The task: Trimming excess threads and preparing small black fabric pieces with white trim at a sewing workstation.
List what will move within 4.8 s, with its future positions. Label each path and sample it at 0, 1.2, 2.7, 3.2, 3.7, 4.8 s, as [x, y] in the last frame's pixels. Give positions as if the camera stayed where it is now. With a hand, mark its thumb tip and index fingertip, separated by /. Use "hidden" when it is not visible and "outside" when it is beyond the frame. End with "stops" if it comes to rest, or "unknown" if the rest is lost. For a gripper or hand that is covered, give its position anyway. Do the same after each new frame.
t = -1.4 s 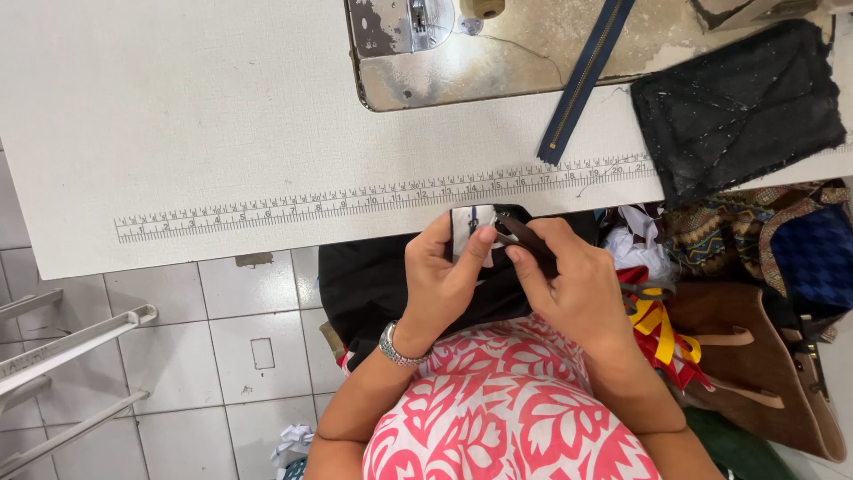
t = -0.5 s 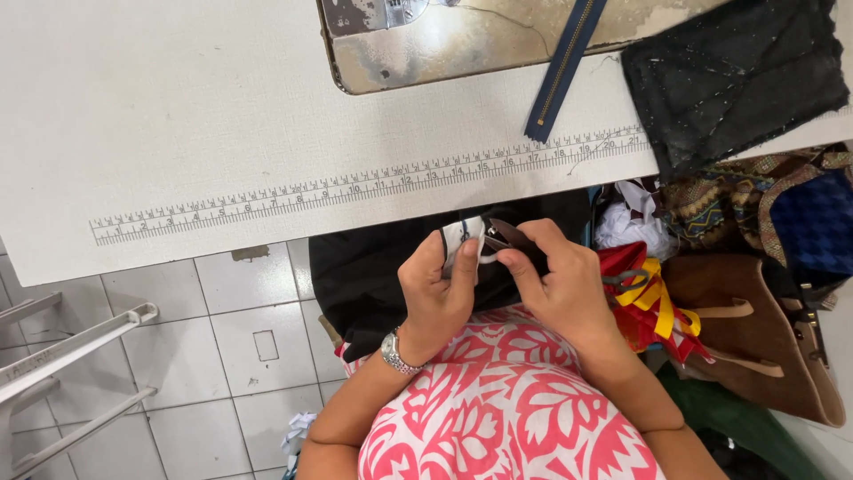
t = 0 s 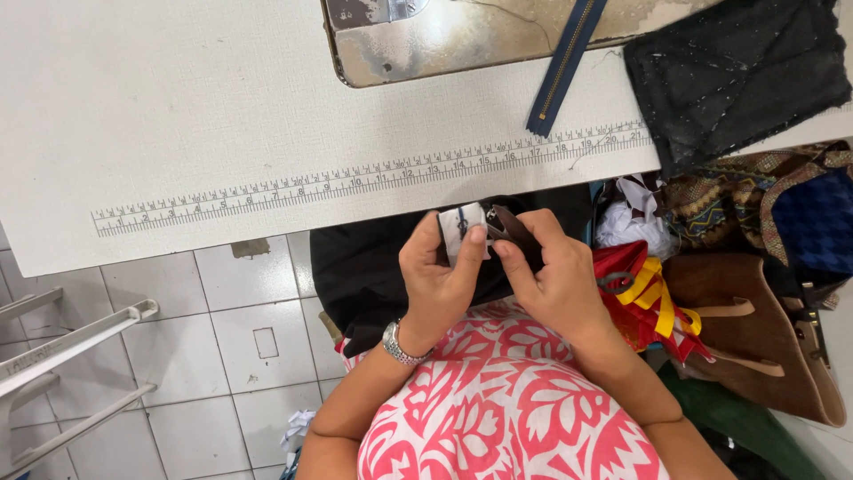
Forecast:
black garment with white trim: [489, 267] [497, 272] [488, 271] [488, 260] [490, 260] [509, 270]
large black scissors: [522, 237] [524, 244] [564, 247] [565, 265] [595, 276] [657, 235]
left hand: [478, 228]/[469, 243] [483, 236]/[485, 239] [463, 249]/[459, 252] [466, 247]/[462, 246] [480, 257]/[482, 252] [509, 250]/[501, 257]
right hand: [502, 242]/[510, 234] [505, 247]/[514, 242] [524, 245]/[507, 245] [554, 268]/[541, 256] [521, 282]/[535, 267] [536, 274]/[560, 266]

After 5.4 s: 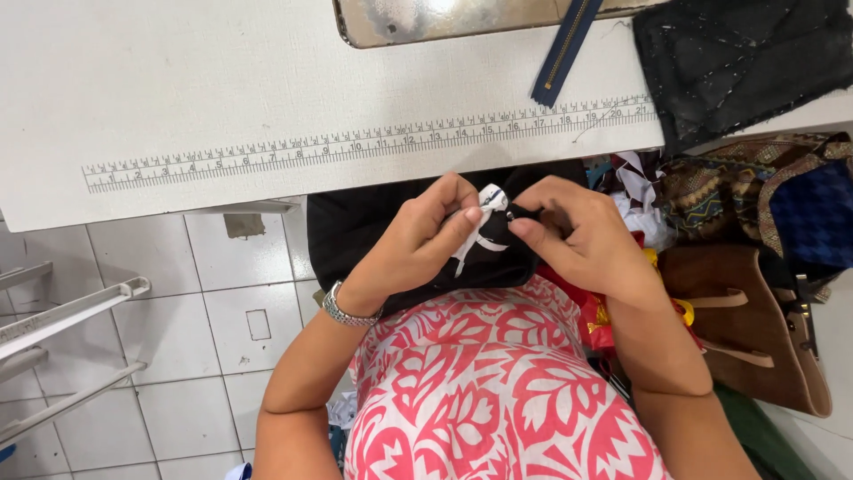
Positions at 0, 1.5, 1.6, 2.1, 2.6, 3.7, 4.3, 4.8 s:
black garment with white trim: [490, 237] [488, 216] [502, 223] [506, 227] [498, 226] [479, 231] [482, 232] [477, 224]
large black scissors: [562, 227] [572, 224] [573, 223] [574, 221] [572, 230] [687, 189] [679, 187] [683, 184]
left hand: [474, 213]/[477, 221] [501, 226]/[489, 222] [495, 224]/[487, 218] [505, 210]/[495, 217] [492, 197]/[479, 203] [486, 195]/[475, 191] [488, 198]/[474, 194] [477, 185]/[465, 186]
right hand: [510, 219]/[509, 201] [528, 216]/[518, 228] [529, 210]/[514, 220] [529, 202]/[520, 200] [542, 218]/[523, 194] [528, 210]/[568, 203] [521, 216]/[570, 215] [525, 206]/[567, 196]

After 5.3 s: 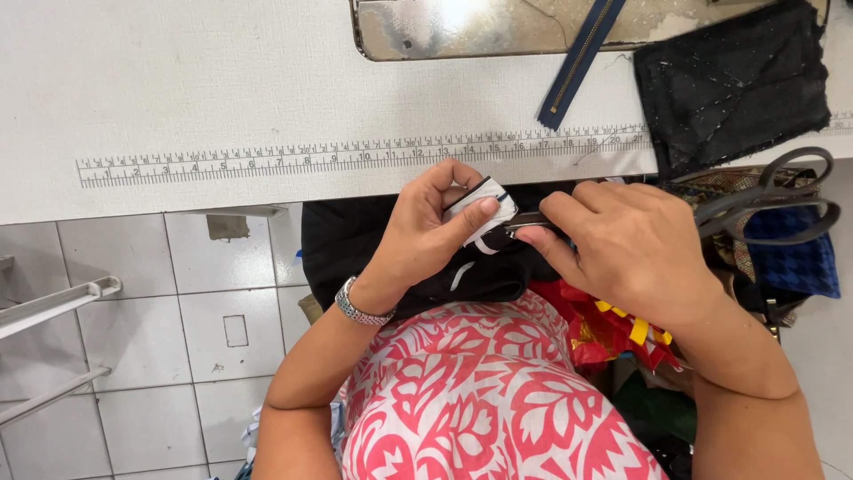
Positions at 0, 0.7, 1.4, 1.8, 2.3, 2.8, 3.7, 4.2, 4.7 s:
large black scissors: [682, 215] [675, 209] [687, 209] [698, 217] [695, 210] [701, 207] [703, 200] stops
left hand: [495, 203]/[478, 202] [501, 210]/[486, 206] [502, 207]/[485, 203] [503, 208]/[484, 204] [508, 209]/[488, 205] [515, 212]/[497, 208] [509, 208]/[492, 204] [519, 208]/[500, 206] [518, 204]/[499, 205]
right hand: [521, 228]/[565, 220] [525, 235]/[572, 229] [523, 232]/[576, 226] [525, 235]/[588, 240] [524, 232]/[577, 229] [524, 236]/[570, 230] [536, 230]/[583, 221] stops

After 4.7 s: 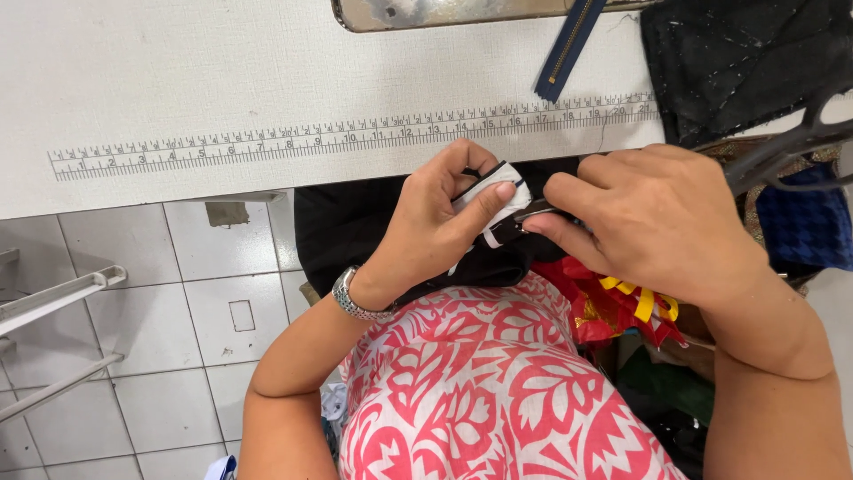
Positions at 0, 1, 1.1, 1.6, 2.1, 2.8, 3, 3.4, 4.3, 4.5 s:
black garment with white trim: [492, 236] [484, 239] [485, 240] [492, 220] [500, 241] [506, 253] [513, 249] [505, 236] [492, 250] [492, 250]
large black scissors: [713, 176] [545, 237] [544, 249] [578, 269] [579, 299] [610, 291] [646, 269] [700, 228] [718, 238] [726, 242]
left hand: [511, 187]/[492, 188] [492, 192]/[483, 192] [489, 188]/[487, 185] [512, 230]/[507, 189] [518, 259]/[505, 261] [509, 239]/[502, 245] [506, 235]/[508, 239] [516, 247]/[501, 246] [521, 276]/[501, 229] [521, 274]/[502, 228]
right hand: [526, 216]/[577, 205] [517, 206]/[509, 212] [509, 217]/[501, 221] [531, 236]/[521, 244] [514, 296]/[513, 298] [543, 331]/[548, 274] [668, 265]/[604, 268] [556, 252]/[576, 243] [540, 254]/[578, 249] [549, 251]/[581, 247]

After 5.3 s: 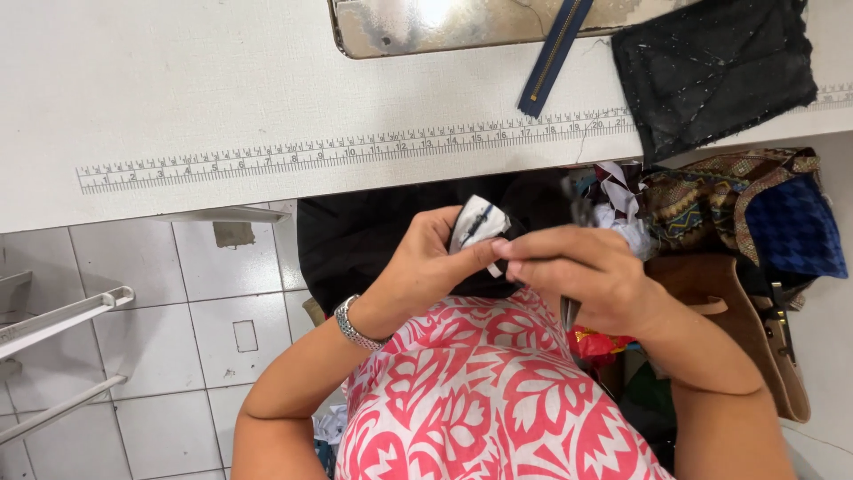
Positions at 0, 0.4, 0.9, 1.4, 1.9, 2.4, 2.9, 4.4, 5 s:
black garment with white trim: [485, 235] [493, 255] [470, 237] [458, 251] [458, 253] [487, 247] [464, 248] stops
large black scissors: [573, 287] [569, 302] [598, 289] [603, 298] [508, 265] [537, 312] [579, 308] [640, 216] [642, 218]
left hand: [507, 244]/[495, 242] [508, 267]/[494, 268] [425, 199]/[429, 199] [443, 238]/[437, 229] [475, 277]/[461, 231] [497, 296]/[495, 278] [441, 225]/[445, 240] [461, 236]/[456, 227] [466, 229]/[452, 227]
right hand: [517, 277]/[507, 276] [537, 314]/[519, 313] [564, 319]/[560, 326] [561, 345]/[544, 308] [469, 265]/[484, 257] [502, 306]/[514, 309] [543, 292]/[544, 305] [522, 249]/[533, 245] [514, 253]/[540, 249]

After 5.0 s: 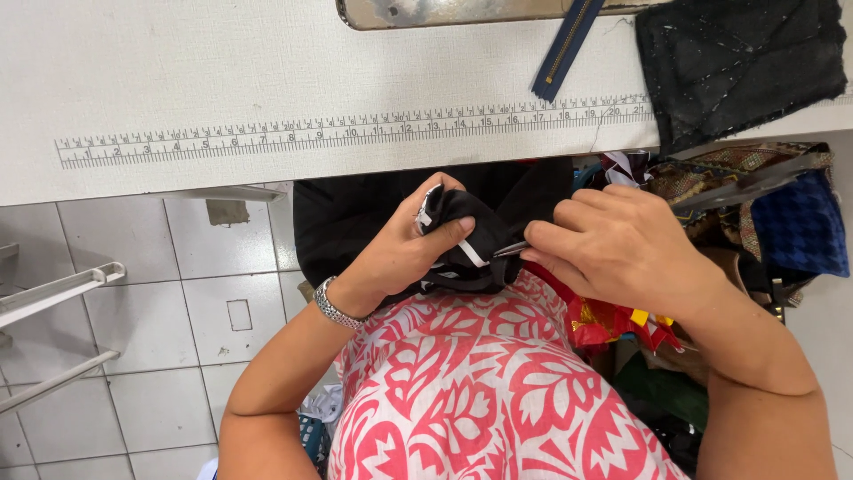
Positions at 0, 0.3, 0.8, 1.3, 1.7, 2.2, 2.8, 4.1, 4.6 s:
black garment with white trim: [475, 237] [476, 235] [477, 236] [477, 236] [479, 239] [481, 240] [484, 220] [474, 228] [484, 223]
large black scissors: [660, 213] [660, 219] [655, 224] [674, 225] [669, 226] [669, 228] [639, 222] [566, 275] [561, 286]
left hand: [474, 219]/[459, 216] [469, 214]/[459, 210] [473, 217]/[462, 213] [473, 216]/[466, 211] [477, 218]/[466, 215] [482, 223]/[473, 216] [489, 230]/[490, 207] [465, 199]/[465, 192] [493, 239]/[487, 203]
right hand: [522, 245]/[549, 242] [521, 241]/[549, 234] [513, 250]/[541, 243] [527, 249]/[556, 238] [518, 254]/[549, 249] [535, 242]/[553, 231] [524, 263]/[546, 240] [495, 297]/[521, 245] [519, 264]/[517, 264]

